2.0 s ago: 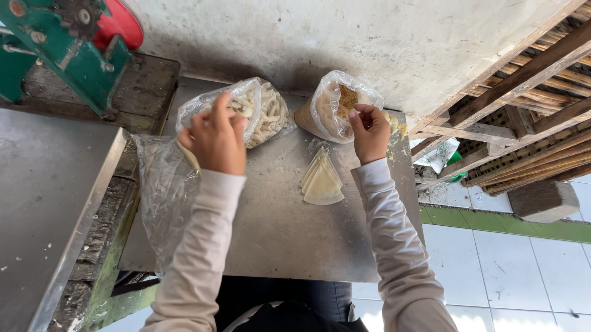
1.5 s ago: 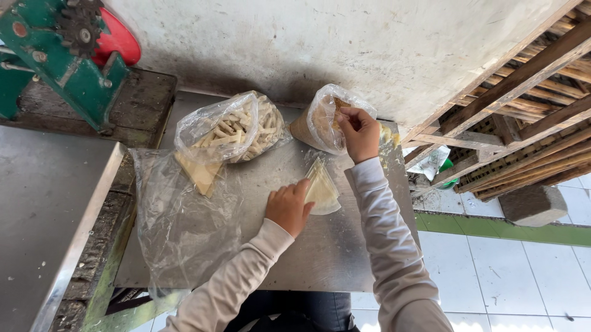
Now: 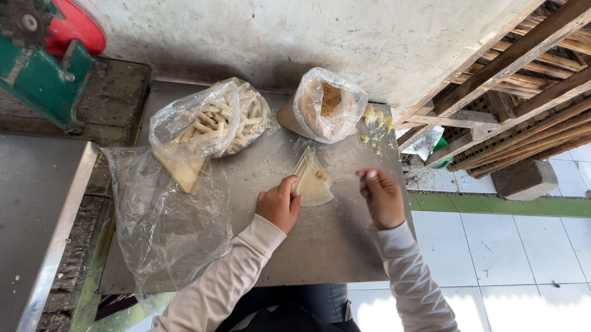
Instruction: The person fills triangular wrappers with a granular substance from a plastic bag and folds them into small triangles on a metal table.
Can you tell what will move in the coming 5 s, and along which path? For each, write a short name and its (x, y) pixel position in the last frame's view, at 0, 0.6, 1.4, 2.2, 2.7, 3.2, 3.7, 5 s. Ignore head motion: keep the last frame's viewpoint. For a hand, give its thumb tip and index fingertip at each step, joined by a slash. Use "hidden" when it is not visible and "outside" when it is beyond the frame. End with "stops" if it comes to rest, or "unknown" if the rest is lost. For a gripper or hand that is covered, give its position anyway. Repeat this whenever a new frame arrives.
triangular pastry wrapper: (312, 181) (311, 181) (305, 176) (307, 173) (309, 174) (308, 169) (307, 169) (297, 163)
left hand: (300, 198)/(296, 180) (304, 196)/(304, 180) (307, 206)/(310, 186) (304, 189)/(308, 179) (303, 187)/(304, 175) (307, 185)/(305, 175) (307, 186)/(306, 177) (297, 192)/(290, 164)
right hand: (370, 173)/(360, 175) (368, 180)/(359, 182) (325, 198)/(331, 194) (314, 191)/(316, 185) (313, 187)/(317, 183) (313, 185)/(315, 180) (313, 187)/(315, 180) (306, 173)/(308, 161)

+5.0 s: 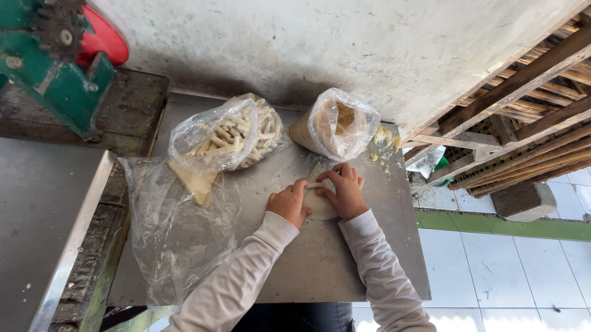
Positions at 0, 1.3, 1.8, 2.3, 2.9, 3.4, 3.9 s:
triangular pastry wrapper: (319, 206) (319, 206) (319, 206) (324, 191) (325, 194) (324, 196) (330, 196)
small metal spoon: hidden (342, 119) (344, 122) (361, 125) (334, 204) (342, 207) (360, 124)
left hand: (310, 210)/(304, 182) (307, 208)/(307, 188) (307, 206)/(306, 188) (306, 208)/(304, 186) (304, 208)/(304, 189) (305, 207)/(304, 190) (319, 206)/(319, 185)
right hand: (319, 191)/(321, 180) (350, 120)/(352, 116) (358, 119)/(352, 118) (389, 129)/(379, 127) (361, 205)/(351, 202) (367, 209)/(359, 206) (382, 134)/(386, 124)

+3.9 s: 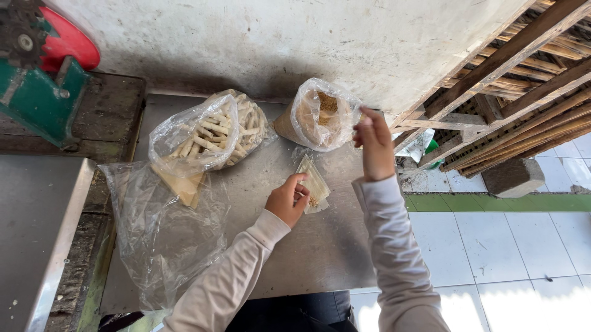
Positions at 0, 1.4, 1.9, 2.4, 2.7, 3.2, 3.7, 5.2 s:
triangular pastry wrapper: (315, 187) (307, 183) (306, 180) (308, 178) (307, 178) (310, 177) (308, 176) (307, 167)
left hand: (308, 197)/(307, 177) (304, 207)/(311, 190) (304, 194)/(306, 178) (306, 192)/(304, 180) (309, 195)/(309, 186) (307, 191)/(306, 180) (305, 184)/(304, 176) (306, 168)/(303, 155)
right hand: (366, 121)/(370, 111) (313, 213)/(311, 201) (312, 196)/(315, 191) (313, 192)/(319, 190) (317, 197)/(318, 189) (314, 192)/(316, 186) (313, 185)/(314, 181) (332, 161)/(332, 164)

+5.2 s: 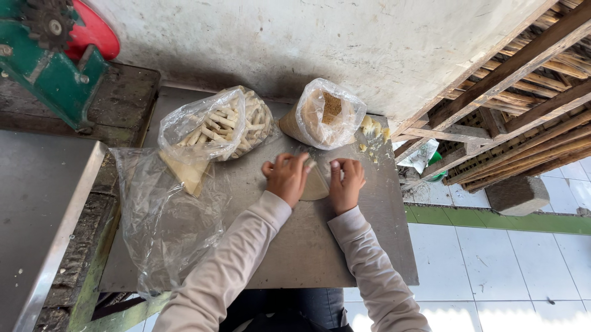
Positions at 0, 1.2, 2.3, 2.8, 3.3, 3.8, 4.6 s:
triangular pastry wrapper: (315, 184) (315, 184) (308, 180) (312, 181) (309, 177) (306, 173) (307, 171)
small metal spoon: hidden (348, 110) (324, 191) (348, 136) hidden hidden hidden
left hand: (308, 168)/(306, 155) (294, 192)/(289, 175) (291, 189)/(291, 174) (301, 186)/(299, 175) (303, 192)/(305, 178) (305, 195)/(306, 180) (302, 183)/(303, 179)
right hand: (334, 162)/(334, 165) (371, 114)/(359, 114) (347, 192)/(341, 192) (376, 139)/(363, 131) (325, 195)/(331, 192) (312, 193)/(309, 187) (309, 188)/(310, 185)

